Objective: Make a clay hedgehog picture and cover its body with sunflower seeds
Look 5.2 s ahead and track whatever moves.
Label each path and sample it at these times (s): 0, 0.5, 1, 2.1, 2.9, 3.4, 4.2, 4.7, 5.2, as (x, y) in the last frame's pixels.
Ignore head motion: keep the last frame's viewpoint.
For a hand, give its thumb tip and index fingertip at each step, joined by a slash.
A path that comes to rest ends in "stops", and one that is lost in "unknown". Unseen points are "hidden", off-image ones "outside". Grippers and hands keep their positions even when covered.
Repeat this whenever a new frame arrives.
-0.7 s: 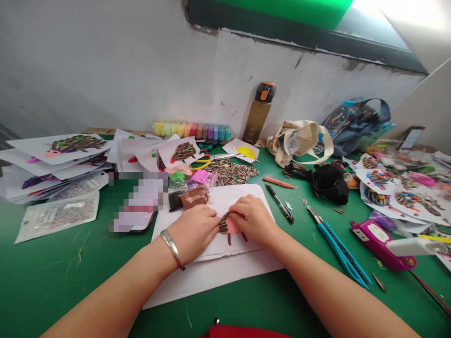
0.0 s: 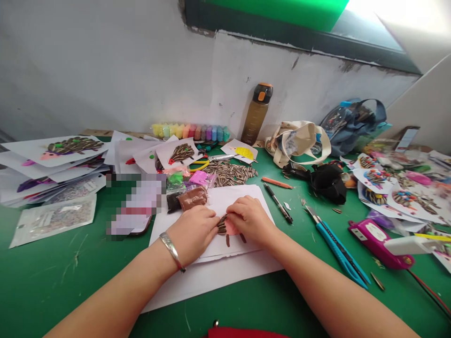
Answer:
left hand: (218, 227)/(216, 232) (217, 228)/(215, 235) (217, 228)/(214, 236) (217, 230)/(215, 236) (216, 222)/(215, 228) (217, 218)/(216, 225) (216, 222)/(218, 227) stops

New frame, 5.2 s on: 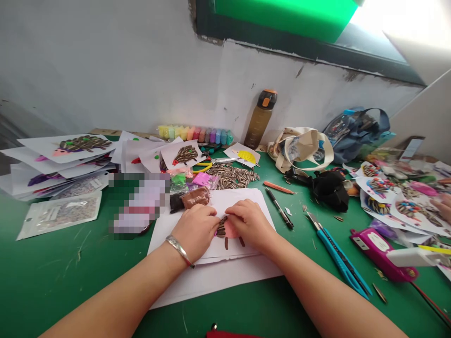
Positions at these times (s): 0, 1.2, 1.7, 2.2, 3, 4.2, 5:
right hand: (232, 214)/(224, 217) (246, 183)/(241, 185) (239, 220)/(230, 224) (235, 219)/(229, 224) (231, 222)/(232, 236) (232, 219)/(230, 227) (246, 202)/(240, 203)

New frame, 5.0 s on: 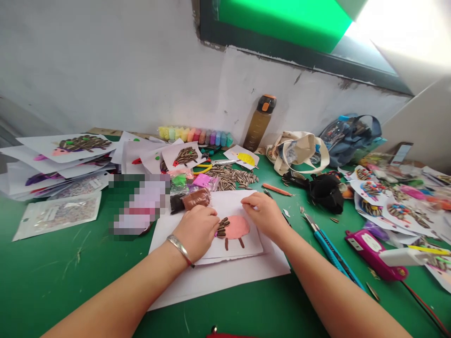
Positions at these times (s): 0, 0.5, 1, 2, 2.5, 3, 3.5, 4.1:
right hand: (245, 204)/(240, 205) (244, 185)/(241, 189) (244, 184)/(241, 186) (241, 223)/(232, 226) (233, 228)/(227, 230) (230, 226)/(227, 231) (231, 227)/(229, 229) (230, 225)/(232, 231)

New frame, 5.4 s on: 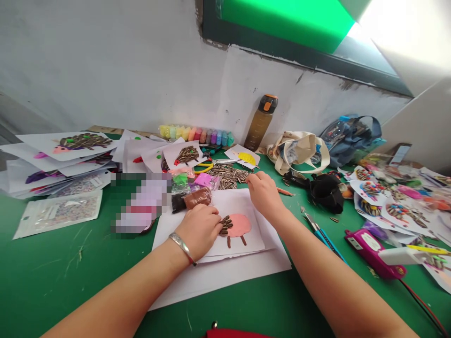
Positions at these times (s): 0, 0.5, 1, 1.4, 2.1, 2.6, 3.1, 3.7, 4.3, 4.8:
striped sunflower seed: hidden hidden hidden hidden hidden hidden hidden hidden (240, 201) (232, 233)
right hand: (253, 184)/(247, 185) (240, 226)/(236, 234) (234, 228)/(230, 232) (232, 227)/(228, 234) (234, 228)/(235, 234) (233, 229)/(232, 235) (237, 223)/(238, 233) (241, 179)/(237, 178) (245, 200)/(237, 199) (238, 233)/(229, 233)

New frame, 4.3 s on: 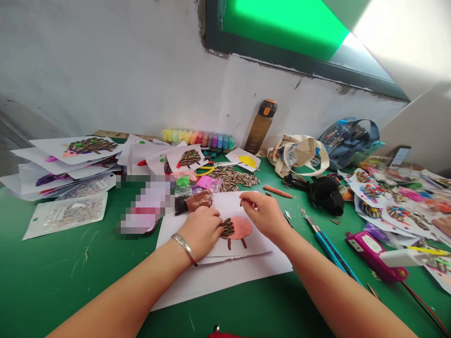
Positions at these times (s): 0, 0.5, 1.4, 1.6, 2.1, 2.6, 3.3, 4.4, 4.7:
striped sunflower seed: (241, 203) (234, 234) stops
right hand: (246, 202)/(239, 201) (239, 234)/(231, 234) (236, 234)/(231, 235) (236, 235)/(231, 237) (235, 235)/(232, 241) (237, 234)/(236, 241) (238, 233)/(236, 239) (229, 187)/(226, 185) (232, 183)/(227, 189)

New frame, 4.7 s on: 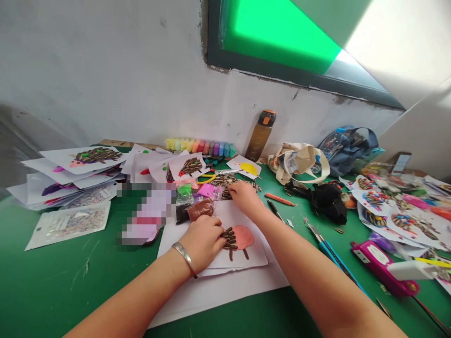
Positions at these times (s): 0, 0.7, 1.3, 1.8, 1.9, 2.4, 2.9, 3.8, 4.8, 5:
small bunch of sunflower seeds: (231, 192) (219, 210) (222, 219) (221, 222) (221, 222) (219, 221) (222, 224) stops
striped sunflower seed: hidden hidden (230, 214) (255, 215) (254, 214) (254, 214) (246, 219) (236, 228) stops
left hand: (226, 237)/(221, 244) (224, 216)/(221, 204) (222, 216)/(223, 214) (219, 220)/(221, 220) (218, 220)/(222, 220) (217, 219)/(221, 219) (221, 221)/(224, 220) stops
right hand: (234, 191)/(229, 197) (228, 214)/(217, 214) (235, 213)/(228, 213) (256, 220)/(253, 209) (254, 219)/(252, 208) (251, 216)/(251, 210) (246, 217)/(242, 221) (241, 226)/(236, 231) (243, 225)/(239, 231) (243, 226)/(242, 236)

